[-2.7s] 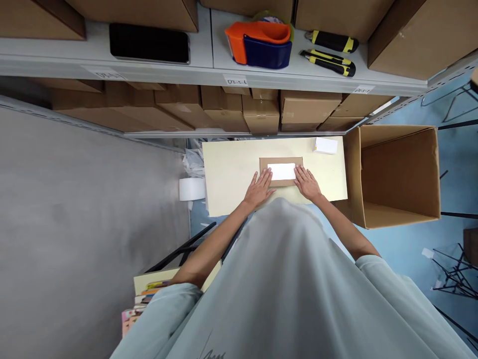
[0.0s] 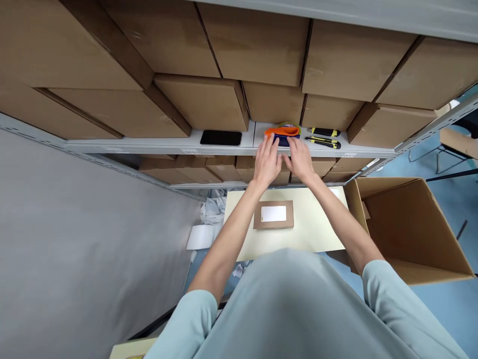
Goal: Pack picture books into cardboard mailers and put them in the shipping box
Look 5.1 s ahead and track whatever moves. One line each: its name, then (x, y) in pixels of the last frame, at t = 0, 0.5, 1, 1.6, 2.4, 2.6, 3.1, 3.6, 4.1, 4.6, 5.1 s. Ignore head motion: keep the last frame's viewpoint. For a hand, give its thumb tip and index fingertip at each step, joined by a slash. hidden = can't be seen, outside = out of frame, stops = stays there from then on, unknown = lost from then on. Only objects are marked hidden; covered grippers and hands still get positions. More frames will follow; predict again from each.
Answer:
orange and blue tape dispenser: (282, 135) (279, 135) (289, 163) (299, 221) (302, 223) (303, 225) (307, 230) (320, 228) (317, 223) (314, 218) (312, 218)
left hand: (280, 155)/(278, 139) (281, 155)/(278, 136) (273, 180)/(265, 162) (283, 219)/(285, 214) (287, 220)/(288, 222) (287, 222)/(287, 226) (291, 228)/(291, 231) (282, 233)/(280, 237) (285, 233)/(285, 236) (282, 226)/(282, 227) (279, 224)/(281, 225)
right hand: (284, 154)/(286, 138) (281, 143)/(285, 133) (287, 173)/(290, 163) (296, 232)/(301, 222) (300, 236)/(305, 229) (302, 238)/(307, 231) (306, 242)/(312, 238) (321, 238)/(321, 230) (317, 233)/(320, 227) (312, 226)/(315, 220) (310, 227)/(312, 220)

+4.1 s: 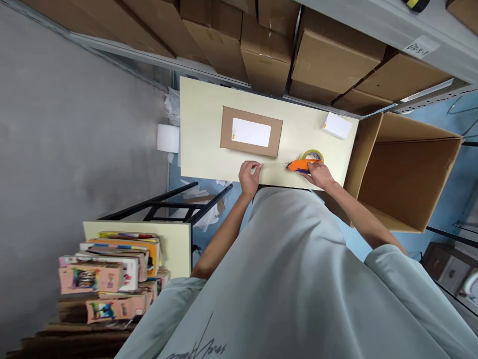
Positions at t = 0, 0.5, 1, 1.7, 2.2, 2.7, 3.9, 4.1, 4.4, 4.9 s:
small cardboard mailer with white label: (251, 133) (251, 133) (251, 133) (251, 129) (259, 130) (260, 131) (264, 134) (267, 134) (276, 144) (279, 148)
orange and blue tape dispenser: (305, 164) (303, 156) (300, 156) (299, 157) (295, 166) (317, 169) (302, 156) (300, 161) (295, 176) (315, 179)
left hand: (261, 165)/(260, 168) (260, 155)/(259, 156) (257, 152)/(258, 154) (267, 116)/(238, 107) (276, 132)/(259, 114) (278, 134)/(262, 117) (281, 135)/(248, 121) (281, 137)/(250, 120) (286, 157)/(276, 130) (288, 162)/(281, 135)
right hand: (301, 174)/(307, 168) (297, 165)/(304, 159) (295, 165)/(301, 158) (295, 165)/(300, 158) (298, 172)/(297, 166) (315, 176)/(318, 170) (300, 164)/(303, 156) (300, 168)/(299, 162) (299, 182)/(295, 177) (315, 184)/(315, 178)

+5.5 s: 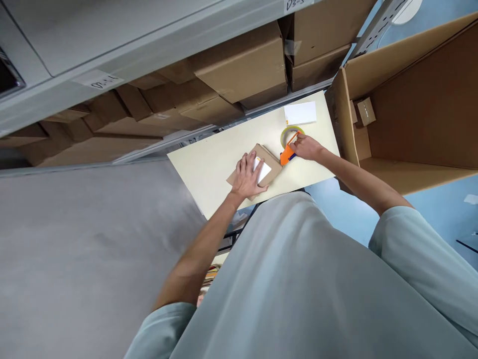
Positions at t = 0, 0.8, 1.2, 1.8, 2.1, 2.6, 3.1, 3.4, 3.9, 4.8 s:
small cardboard mailer with white label: (255, 172) (243, 174) (245, 174) (249, 173) (249, 173) (252, 175) (240, 186) (240, 186) (240, 186) (251, 176)
orange and blue tape dispenser: (291, 147) (280, 180) (290, 184) (292, 151) (291, 156) (289, 138) (244, 127) outside outside outside
left hand: (268, 186)/(263, 160) (258, 163)/(243, 156) (261, 165)/(251, 159) (268, 169)/(259, 160) (268, 168)/(259, 159) (276, 175)/(273, 165) (235, 164)/(230, 142) (100, 98)/(54, 29) (85, 60)/outside (252, 187)/(248, 185)
right hand: (297, 147)/(294, 143) (288, 183)/(285, 181) (300, 184)/(296, 181) (293, 162)/(296, 152) (289, 165)/(294, 156) (284, 150)/(292, 140) (252, 146)/(254, 124) (133, 61)/(117, 35) (85, 7)/outside (273, 176)/(276, 172)

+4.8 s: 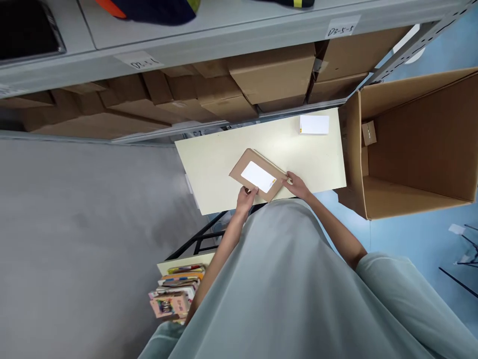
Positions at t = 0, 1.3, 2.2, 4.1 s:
small cardboard mailer with white label: (258, 176) (253, 167) (250, 178) (378, 171)
left hand: (256, 187)/(252, 185) (252, 187)/(251, 180) (240, 181)/(238, 173) (371, 163)/(368, 155)
right hand: (280, 179)/(282, 176) (285, 180)/(273, 168) (275, 177)/(282, 165) (377, 178)/(375, 181)

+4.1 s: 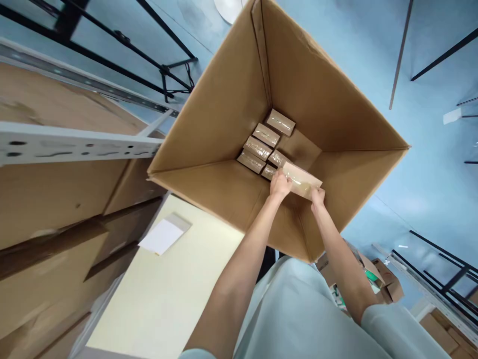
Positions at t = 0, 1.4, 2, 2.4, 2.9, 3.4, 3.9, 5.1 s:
small cardboard mailer with white label: (301, 182) (280, 154) (278, 161) (278, 161) hidden hidden hidden hidden
left hand: (288, 179)/(282, 169) (280, 166)/(278, 162) (262, 201)/(269, 192) outside outside outside outside outside
right hand: (311, 183)/(313, 186) (288, 167)/(288, 168) (281, 184)/(282, 180) outside/(189, 349) outside outside outside outside

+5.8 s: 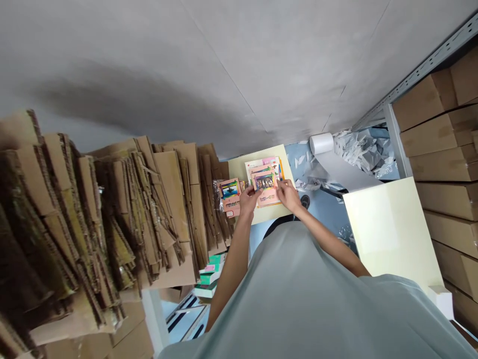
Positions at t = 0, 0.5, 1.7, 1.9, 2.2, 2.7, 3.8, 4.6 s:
white and pink picture book titled Beautiful: (268, 175) (269, 179) (306, 181) (305, 187) (298, 199) (353, 244) (428, 262) (436, 259)
left hand: (265, 187)/(259, 187) (252, 190)/(245, 189) unknown
right hand: (279, 188)/(275, 181) (277, 188)/(279, 188) (313, 196)/(321, 195) (311, 205)/(320, 203) (306, 220)/(314, 216) (370, 278)/(360, 270) (464, 305)/(450, 295) outside/(461, 287)

